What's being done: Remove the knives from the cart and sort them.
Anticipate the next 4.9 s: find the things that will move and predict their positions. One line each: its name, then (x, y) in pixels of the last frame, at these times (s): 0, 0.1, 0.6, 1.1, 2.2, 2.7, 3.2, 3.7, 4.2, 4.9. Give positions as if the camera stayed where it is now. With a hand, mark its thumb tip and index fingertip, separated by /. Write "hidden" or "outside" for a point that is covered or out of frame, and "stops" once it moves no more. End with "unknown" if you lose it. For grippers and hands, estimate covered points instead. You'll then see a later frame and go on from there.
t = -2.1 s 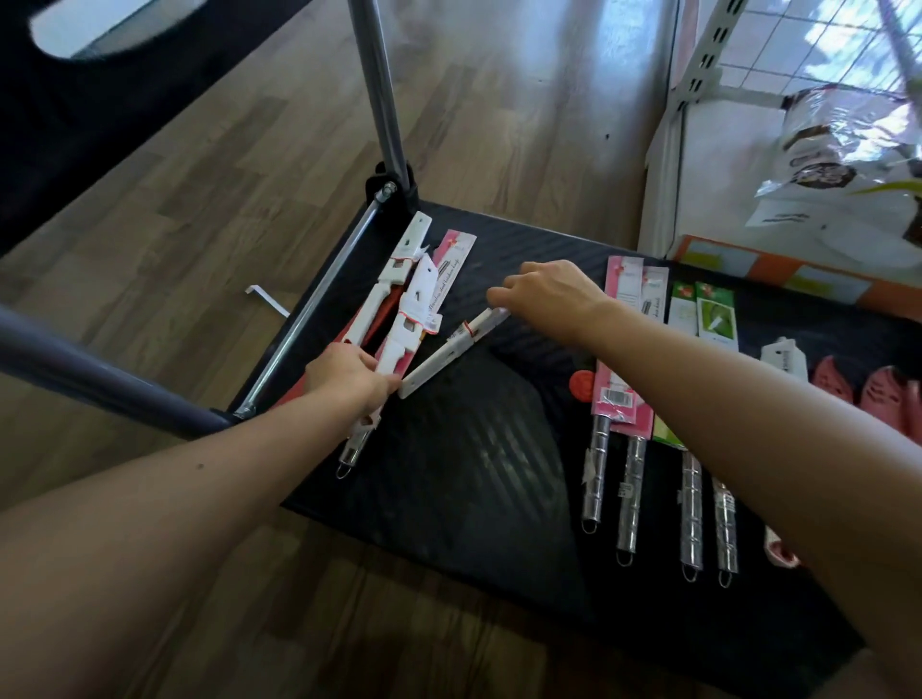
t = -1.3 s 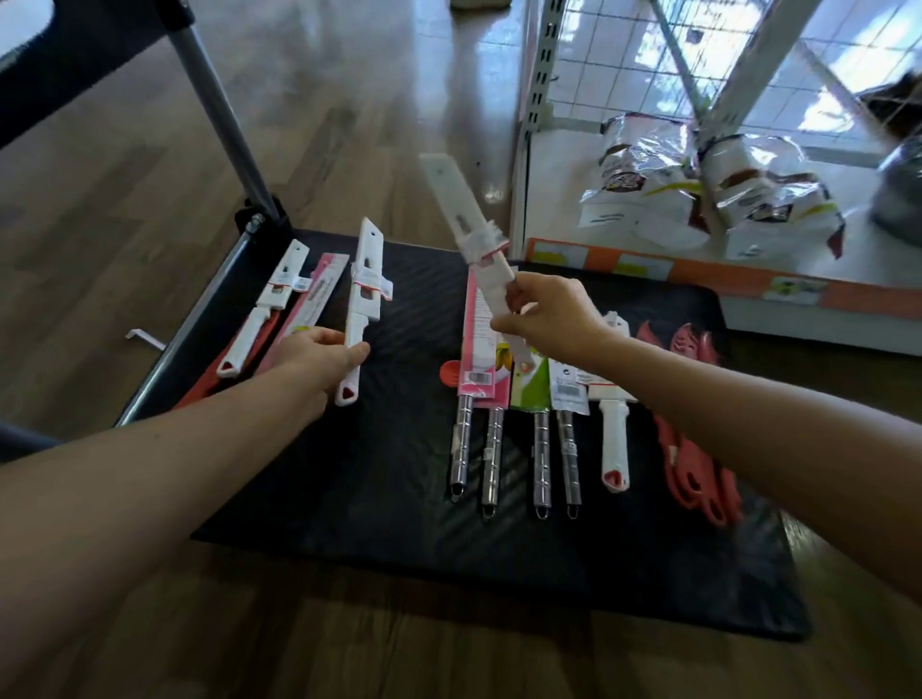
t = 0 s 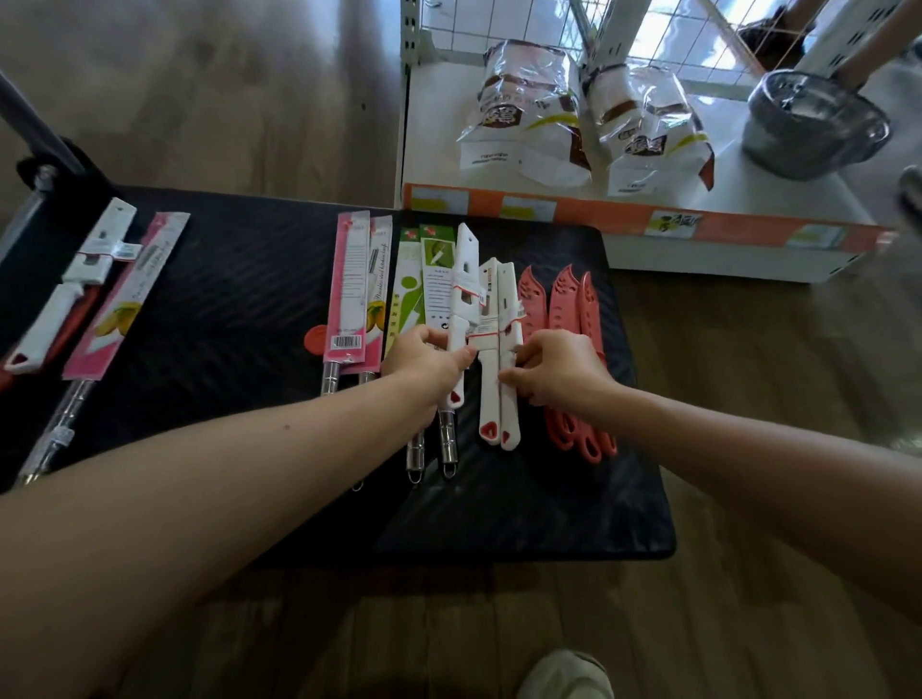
white sheathed knife: (507, 350) (507, 350) (506, 369) (506, 369) (506, 369) hidden hidden hidden hidden hidden
white sheathed knife: (462, 313) (465, 314) (500, 330) (476, 339) (379, 324) stops
pair of steel knives in pink packaging: (353, 343) (353, 343) (353, 343) (353, 343) (340, 342) (277, 341) (261, 340) stops
pair of steel knives in green packaging: (428, 343) (428, 343) (428, 343) (428, 343) (428, 343) (428, 343) (428, 343) (388, 342) (384, 341) (374, 340)
left hand: (473, 341)/(457, 340) (476, 342)/(461, 340) (499, 358)/(492, 364) (466, 356)/(462, 339) (358, 400)/(347, 321) (291, 398)/(281, 316) (296, 384)/(284, 301) (404, 395)/(400, 311) (406, 401)/(404, 323) (388, 397)/(391, 310)
right hand: (497, 368)/(509, 360) (500, 357)/(513, 351) (536, 321)/(543, 305) (479, 318)/(480, 300) (362, 415)/(350, 323) (288, 412)/(284, 318) (294, 379)/(291, 296) (412, 370)/(404, 306) (404, 355)/(404, 313) (386, 361)/(386, 308)

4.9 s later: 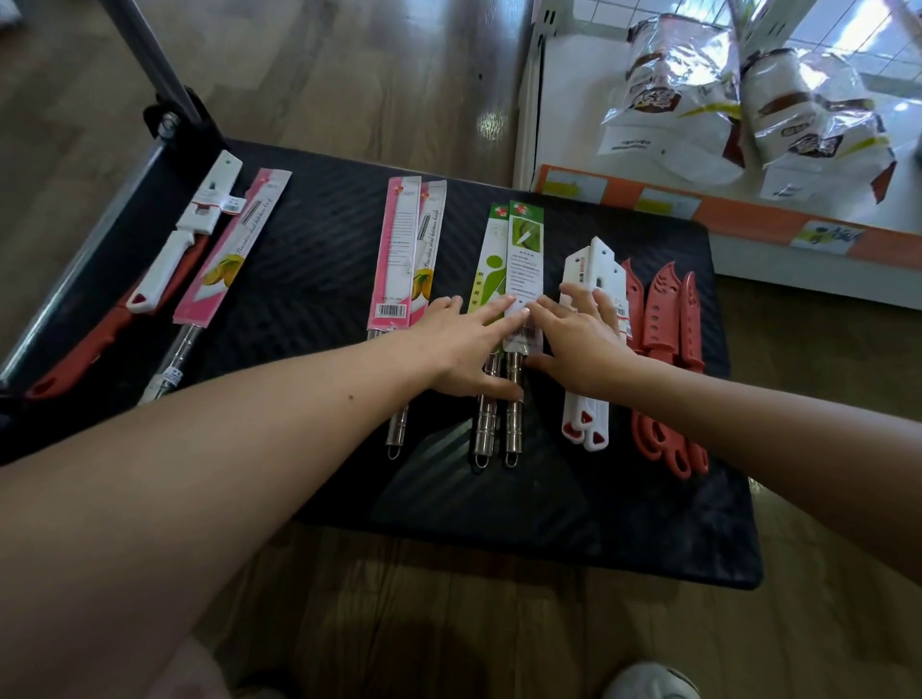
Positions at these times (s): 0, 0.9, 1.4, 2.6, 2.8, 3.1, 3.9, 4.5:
white sheathed knife: (595, 324) (595, 324) (595, 324) (602, 332) (597, 329) (571, 332) (568, 334) (576, 335)
bunch of red sheathed knives: (664, 360) (664, 360) (664, 360) (664, 360) (664, 360) (664, 360) (668, 364) (704, 366)
left hand: (523, 387)/(530, 298) (512, 369)/(502, 283) (507, 349)/(493, 270) (548, 394)/(547, 279) (549, 395)/(550, 273) (546, 388)/(553, 272) (545, 388)/(585, 290) (557, 387)/(595, 294)
right hand: (519, 349)/(520, 295) (505, 348)/(507, 292) (499, 345)/(504, 295) (590, 368)/(600, 288) (583, 366)/(596, 288) (577, 368)/(579, 290) (614, 338)/(617, 292) (652, 341)/(655, 296)

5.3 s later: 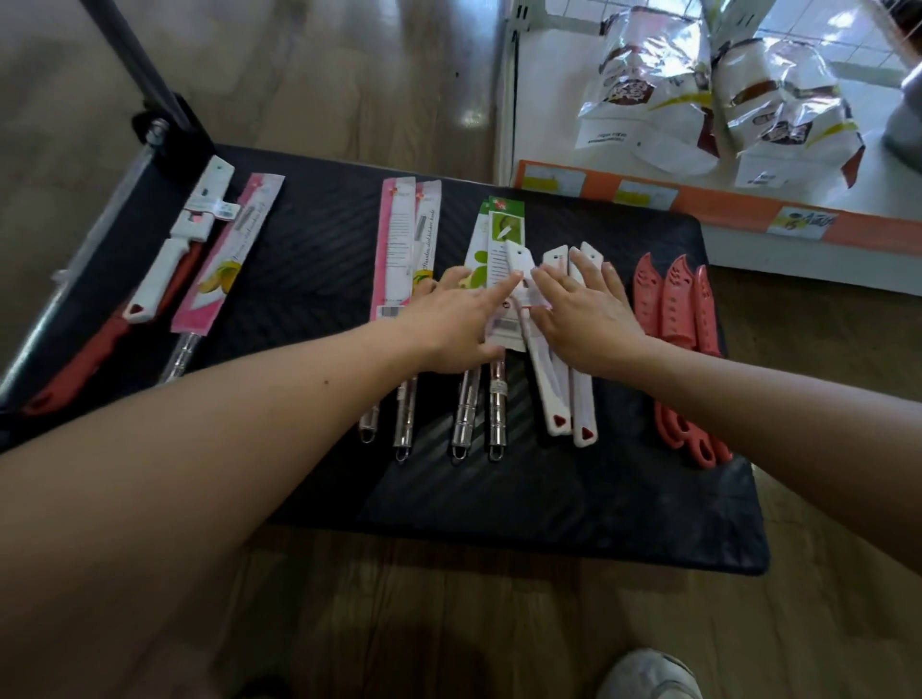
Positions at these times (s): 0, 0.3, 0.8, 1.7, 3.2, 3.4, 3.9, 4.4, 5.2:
white sheathed knife: (540, 337) (531, 336) (531, 334) (531, 334) (552, 338) (562, 339) (573, 334) (564, 326) (564, 326)
pair of steel knives in pink packaging: (399, 308) (397, 311) (388, 308) (362, 303) stops
left hand: (505, 342)/(519, 257) (465, 327)/(468, 250) (288, 415)/(302, 302) (286, 412)/(307, 300) (441, 395)/(453, 295) (440, 394)/(452, 295) (442, 394)/(454, 294) (442, 393)/(443, 289) (439, 392)/(442, 283)
right hand: (532, 298)/(534, 257) (486, 315)/(484, 267) (399, 333)/(386, 267) (380, 322)/(375, 259) (518, 334)/(512, 282) (531, 336)/(527, 284) (550, 330)/(548, 279) (512, 350)/(514, 279) (494, 349)/(496, 273)

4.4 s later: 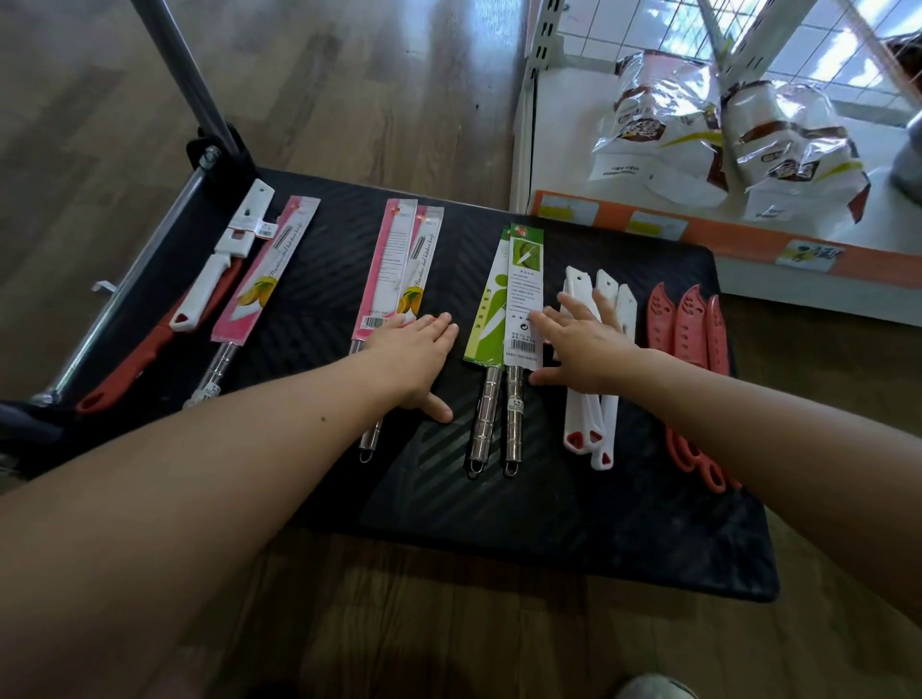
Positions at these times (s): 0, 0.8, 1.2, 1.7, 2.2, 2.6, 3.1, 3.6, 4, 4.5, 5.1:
white sheathed knife: (228, 251) (228, 251) (228, 251) (228, 251) (228, 251) (228, 251) (228, 246) (256, 257) (285, 269) (305, 284) (369, 289)
steel knife in pink packaging: (245, 308) (245, 308) (245, 308) (245, 308) (239, 310) (252, 310) (283, 320) (290, 302) (341, 289) (375, 323) (367, 325)
left hand: (456, 410)/(460, 310) (454, 408)/(459, 304) (322, 361)/(307, 269) (207, 342)/(160, 263) (178, 377)/(147, 312) (190, 332)/(152, 294) (214, 300)/(183, 291) (240, 305)/(218, 305) (297, 316)/(285, 322) (309, 333)/(296, 342) (381, 346)/(363, 354)
right hand: (525, 370)/(527, 302) (508, 368)/(511, 296) (420, 345)/(418, 277) (222, 314)/(242, 276) (181, 364)/(233, 375) (223, 362)/(248, 392) (258, 374)/(293, 397) (267, 356)/(296, 386) (322, 337)/(347, 376) (358, 370)/(393, 404) (412, 316)/(426, 349)

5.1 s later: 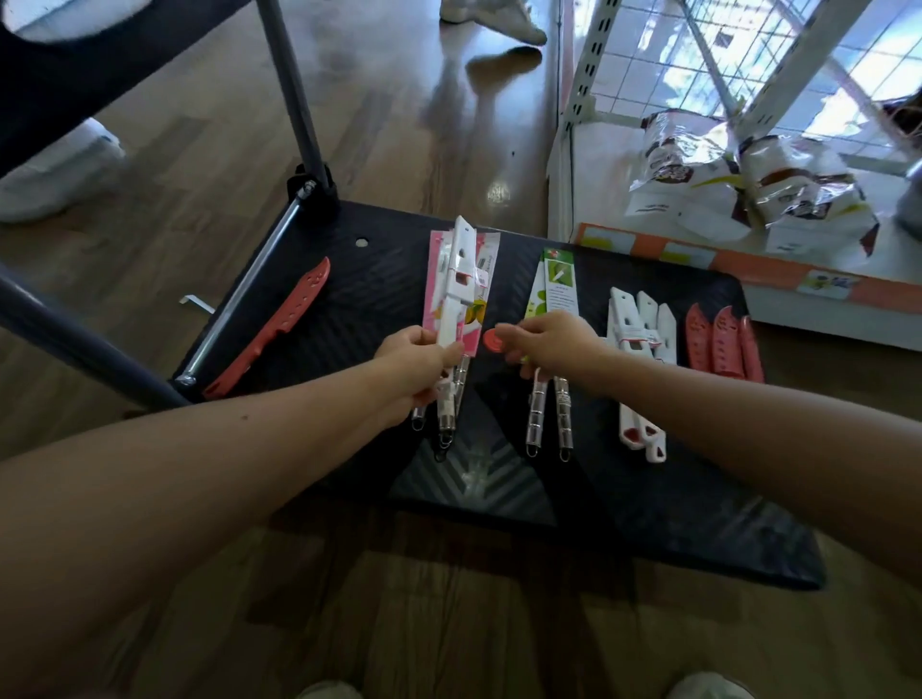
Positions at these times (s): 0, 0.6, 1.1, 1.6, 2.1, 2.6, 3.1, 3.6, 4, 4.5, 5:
white sheathed knife: (457, 295) (542, 315) (636, 337) (646, 359) stops
red sheathed knife: (274, 326) (274, 326) (274, 326) (274, 326) (274, 326) (274, 326) (274, 326) (281, 318) (294, 334) (356, 302) (425, 288)
left hand: (466, 344)/(453, 348) (558, 364)/(545, 364) (596, 367)/(575, 377) (593, 372)/(568, 350) (591, 374)/(566, 349) (557, 365)/(533, 331) (431, 341)/(404, 312) (273, 345)/(257, 331) (272, 373)/(259, 345) (369, 340)/(365, 339) (449, 333)/(444, 328)
right hand: (491, 320)/(499, 350) (513, 330)/(531, 353) (615, 345)/(631, 369) (634, 370)/(641, 384) (642, 363)/(658, 382) (568, 357)/(576, 328) (429, 339)/(438, 313) (387, 335)/(399, 320) (377, 324)/(385, 315) (392, 318)/(396, 310) (458, 335)/(447, 324)

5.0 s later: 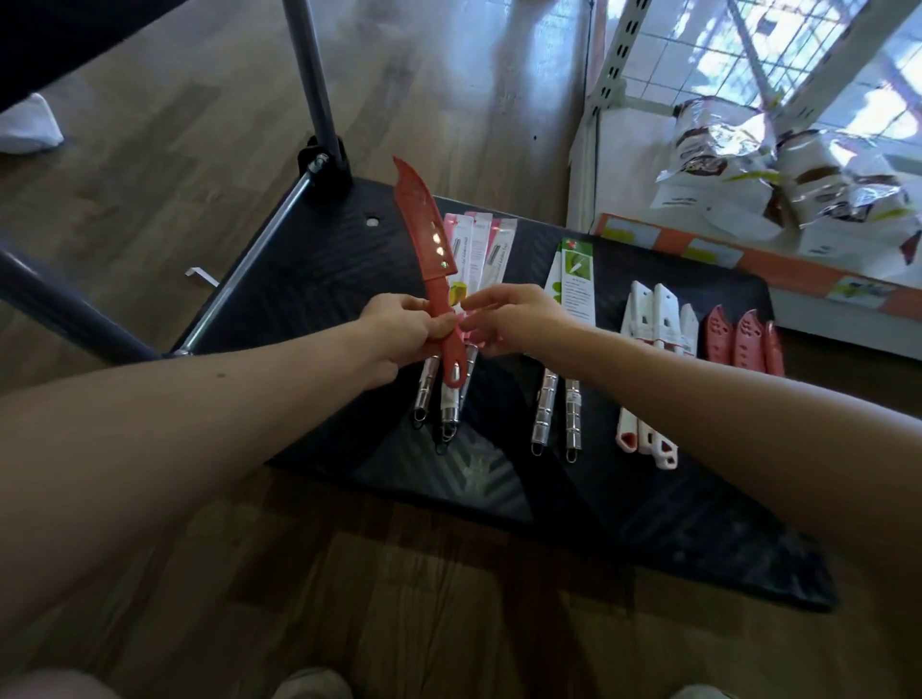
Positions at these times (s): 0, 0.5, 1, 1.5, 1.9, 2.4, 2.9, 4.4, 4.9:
red sheathed knife: (435, 272) (523, 300) (709, 329) (757, 385) (752, 384) (760, 388) (760, 388) (754, 382) (751, 386)
bunch of red sheathed knives: (748, 368) (748, 368) (748, 368) (748, 368) (748, 368) (748, 368) (748, 368) (749, 399) (745, 398)
left hand: (458, 321)/(453, 315) (540, 341)/(535, 333) (640, 364)/(619, 346) (651, 367)/(637, 353) (643, 365)/(628, 352) (611, 398)/(606, 376) (568, 381)/(566, 370) (775, 419)/(730, 419) (739, 393)/(717, 411)
right hand: (467, 324)/(456, 311) (530, 365)/(529, 350) (683, 370)/(691, 370) (728, 405)/(739, 410) (720, 403)/(756, 393) (727, 450)/(744, 428) (709, 422)/(714, 402) (760, 426)/(789, 444) (760, 428)/(767, 438)

